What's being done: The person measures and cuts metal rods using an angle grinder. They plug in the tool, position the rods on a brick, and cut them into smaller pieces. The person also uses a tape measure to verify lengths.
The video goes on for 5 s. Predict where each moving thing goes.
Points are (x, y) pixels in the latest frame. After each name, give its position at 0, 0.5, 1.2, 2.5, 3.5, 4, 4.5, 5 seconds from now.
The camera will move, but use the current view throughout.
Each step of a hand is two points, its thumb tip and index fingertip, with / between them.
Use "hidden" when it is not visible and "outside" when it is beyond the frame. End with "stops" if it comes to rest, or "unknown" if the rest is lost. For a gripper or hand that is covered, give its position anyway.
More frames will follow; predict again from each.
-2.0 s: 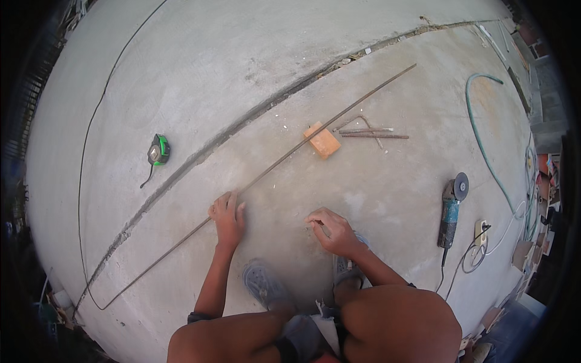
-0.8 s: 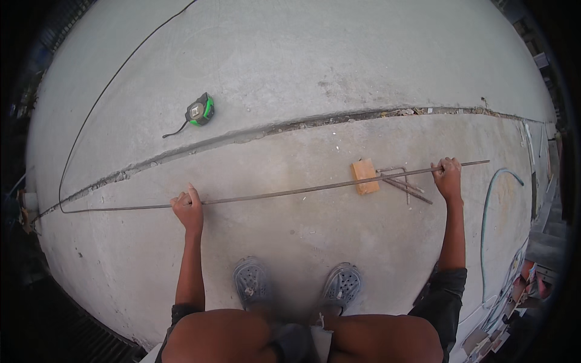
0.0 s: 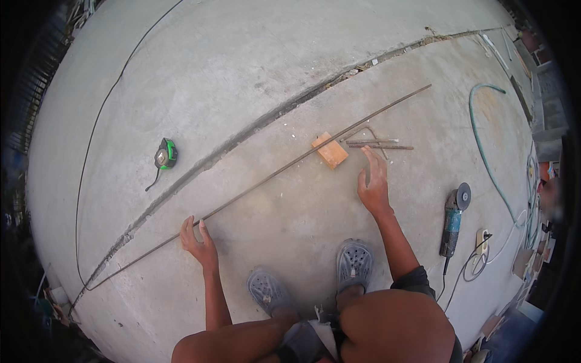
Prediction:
long bent steel rod: (202, 220) (337, 199) stops
left hand: (198, 225)/(192, 220) (281, 362)/(270, 343) (293, 344)/(243, 347) (339, 248)/(332, 245) (344, 251)/(339, 247) stops
right hand: (360, 174)/(361, 149) (337, 233)/(331, 223) (336, 233)/(331, 222) (310, 219)/(315, 217) (308, 219)/(312, 218) (308, 224)/(314, 223) (308, 229)/(313, 227) (306, 231)/(312, 230)

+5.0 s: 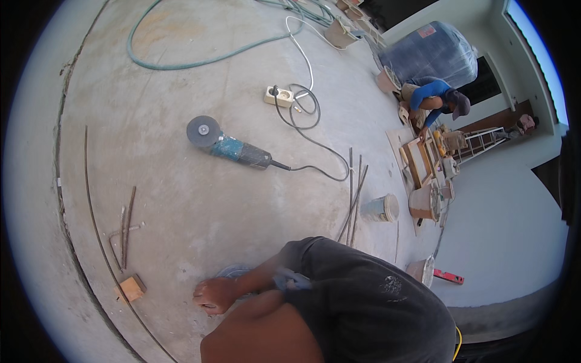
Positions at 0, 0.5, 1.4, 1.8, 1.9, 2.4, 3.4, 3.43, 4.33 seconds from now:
green and black tape measure: outside outside outside outside outside outside (244, 315) (244, 313) (354, 248)
left hand: (231, 279)/(229, 281) (230, 279)/(227, 279) (192, 352)/(192, 351) outside outside outside (207, 322)/(199, 324) (204, 322)/(195, 324) (327, 204)/(318, 213)
right hand: (206, 308)/(205, 303) (208, 309)/(206, 304) (205, 300)/(204, 296) (210, 288)/(210, 286) (211, 287)/(211, 285) (206, 305)/(204, 302) (242, 328)/(211, 310) (242, 326)/(211, 308) (345, 261)/(342, 239)

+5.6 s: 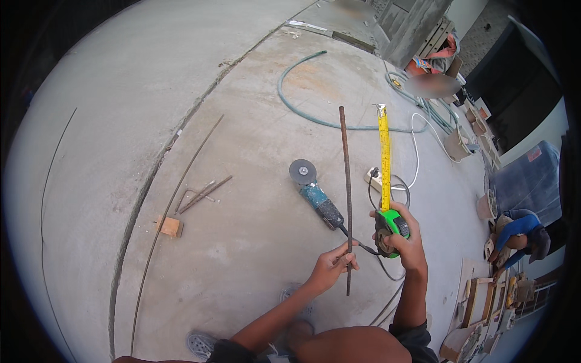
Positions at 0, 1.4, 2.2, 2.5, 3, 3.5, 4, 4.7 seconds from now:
green and black tape measure: (391, 230) (326, 230) (336, 290) (336, 289) (335, 289) (333, 289) (329, 289) (304, 293)
short straight steel rod: (349, 200) (302, 202) (249, 214) (250, 215) (248, 218) (247, 219) (244, 220) (242, 223)
left hand: (351, 253)/(355, 244) (319, 254)/(322, 240) (260, 222)/(254, 207) (261, 222)/(254, 207) (259, 224)/(256, 211) (258, 224)/(252, 212) (254, 225)/(248, 214) (242, 224)/(236, 213)
right hand: (388, 240)/(382, 207) (320, 239)/(314, 207) (336, 305)/(332, 270) (333, 306)/(332, 268) (332, 306)/(331, 269) (331, 305)/(329, 269) (326, 305)/(325, 269) (303, 306)/(308, 272)

